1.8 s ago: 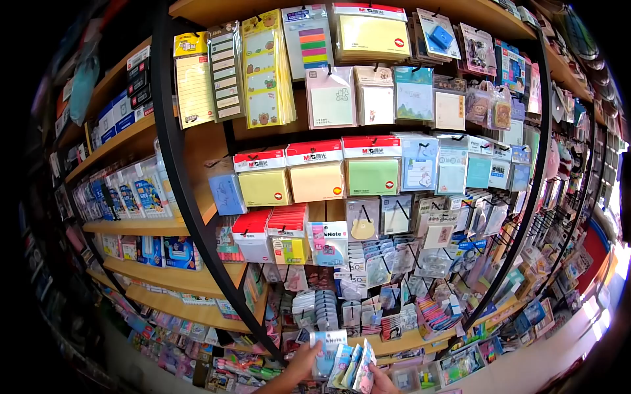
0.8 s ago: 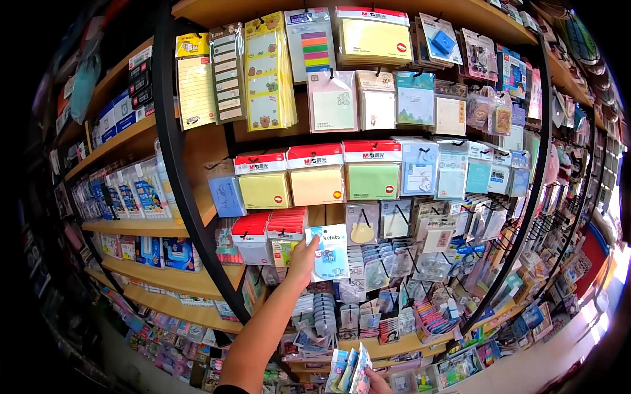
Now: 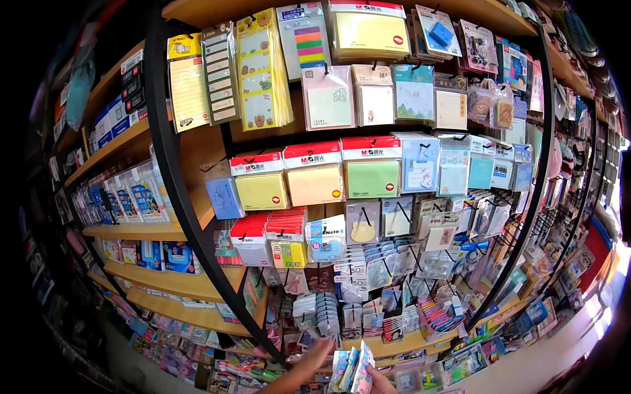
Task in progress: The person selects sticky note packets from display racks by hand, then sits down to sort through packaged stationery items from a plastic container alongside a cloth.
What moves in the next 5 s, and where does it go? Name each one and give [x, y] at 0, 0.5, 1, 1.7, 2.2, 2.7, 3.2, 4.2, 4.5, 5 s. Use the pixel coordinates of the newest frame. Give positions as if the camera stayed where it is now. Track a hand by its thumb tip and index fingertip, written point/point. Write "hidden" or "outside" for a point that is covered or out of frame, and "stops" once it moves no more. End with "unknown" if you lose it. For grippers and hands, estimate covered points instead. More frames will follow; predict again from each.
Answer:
yellow StickNote packet: [338, 368] [322, 348] [325, 280] [329, 255] [290, 266] [289, 272] [293, 274] [327, 252] [327, 245] [327, 238]
left hand: [331, 341]/[337, 344] [310, 343]/[319, 344] [307, 274]/[318, 271] [316, 247]/[321, 247] [294, 255]/[311, 256] [297, 258]/[314, 261] [298, 260]/[315, 266] [309, 243]/[310, 253] [314, 251]/[310, 251] [347, 264]/[339, 243]

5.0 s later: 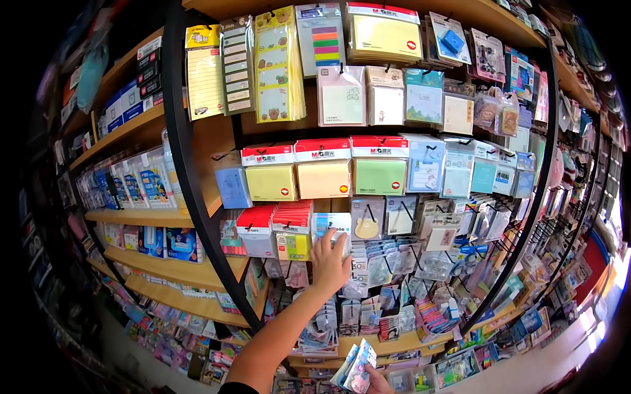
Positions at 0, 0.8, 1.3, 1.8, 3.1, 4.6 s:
blue StickNote packet: hidden [341, 362] [332, 329] [331, 247] [331, 234] hidden
yellow StickNote packet: hidden hidden hidden hidden [338, 352] [333, 230]
left hand: [350, 258]/[345, 237] [338, 360]/[342, 360] [319, 327]/[324, 329] [314, 248]/[324, 247] [334, 345]/[339, 347] [345, 346]/[345, 346]

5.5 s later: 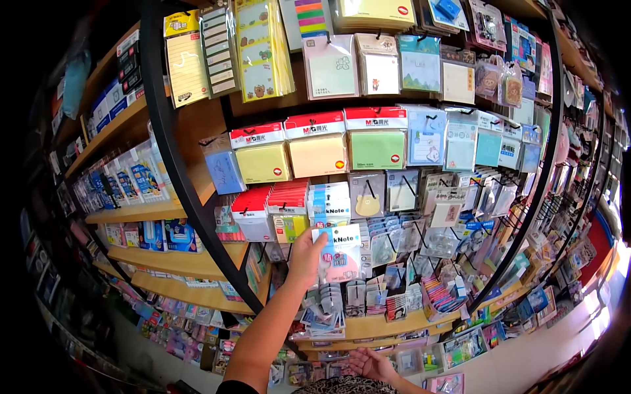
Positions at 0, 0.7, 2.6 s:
pink StickNote packet: [338, 253] [330, 227] [330, 217]
left hand: [325, 235]/[329, 231] [319, 207]/[319, 206] unknown

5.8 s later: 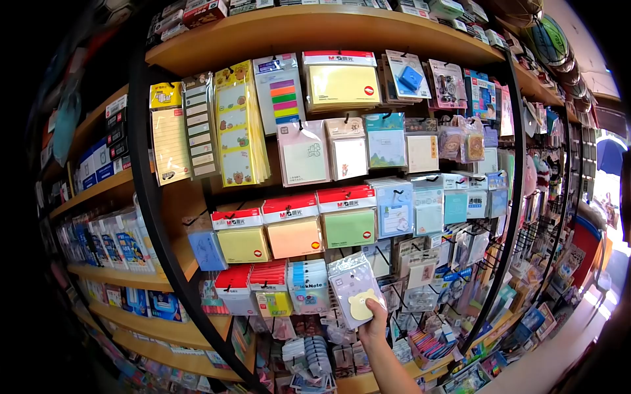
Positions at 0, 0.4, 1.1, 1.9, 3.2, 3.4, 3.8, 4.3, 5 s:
thick stack of lilac note packets with yellow pads: hidden hidden [353, 294] [366, 321] hidden hidden hidden hidden hidden
small bunch of lilac note packets with yellow pads: hidden hidden hidden [338, 263] [343, 266] [349, 274] [359, 287] [342, 348] hidden

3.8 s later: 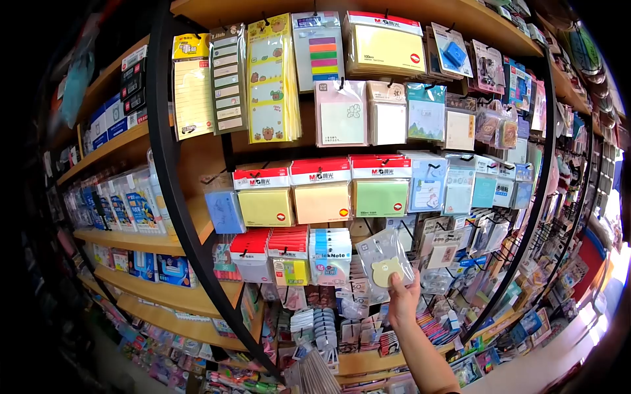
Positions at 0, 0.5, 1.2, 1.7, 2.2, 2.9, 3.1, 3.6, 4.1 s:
thick stack of lilac note packets with yellow pads: hidden hidden hidden hidden hidden [274, 364] [277, 362] [312, 372] outside
small bunch of lilac note packets with yellow pads: [385, 262] [361, 325] hidden hidden hidden hidden hidden hidden hidden
lilac note packet with yellow pad: hidden hidden hidden [361, 235] [366, 236] [385, 274] [355, 323] [344, 373] hidden
right hand: [396, 275]/[403, 269] [373, 334]/[381, 327] [355, 346]/[351, 345] [364, 240]/[359, 241] [366, 241]/[365, 237] [387, 287]/[395, 271] [365, 329]/[368, 319] [359, 371]/[353, 374] outside

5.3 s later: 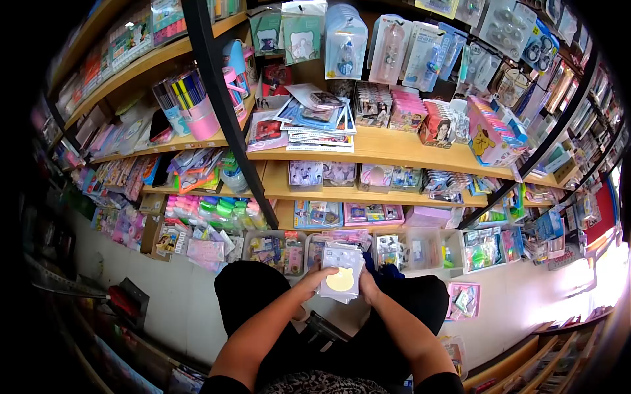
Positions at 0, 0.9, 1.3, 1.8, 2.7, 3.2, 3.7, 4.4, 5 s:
thick stack of lilac note packets with yellow pads: [341, 272] [336, 250] [337, 247] [341, 256] stops
lilac note packet with yellow pad: hidden hidden hidden [325, 250] [327, 252] [316, 273] [337, 306] [382, 260] hidden
dark blue cloth: [387, 271] [387, 271] [387, 271] [376, 266] [430, 277] [390, 302] [358, 286] [362, 272] [440, 220]
left hand: [334, 270]/[335, 268] [334, 251]/[328, 250] [333, 252]/[322, 244] [324, 250]/[315, 247] [322, 250]/[323, 243] [305, 272]/[315, 266] [339, 296]/[353, 294] [389, 277]/[382, 252] [447, 223]/[441, 211]
right hand: [363, 262]/[348, 268] [351, 255]/[339, 259] [349, 254]/[347, 260] [372, 271]/[376, 272] [437, 272]/[436, 262] [370, 297]/[372, 276] [360, 278]/[359, 280] [398, 259]/[379, 244] [446, 213]/[445, 201]

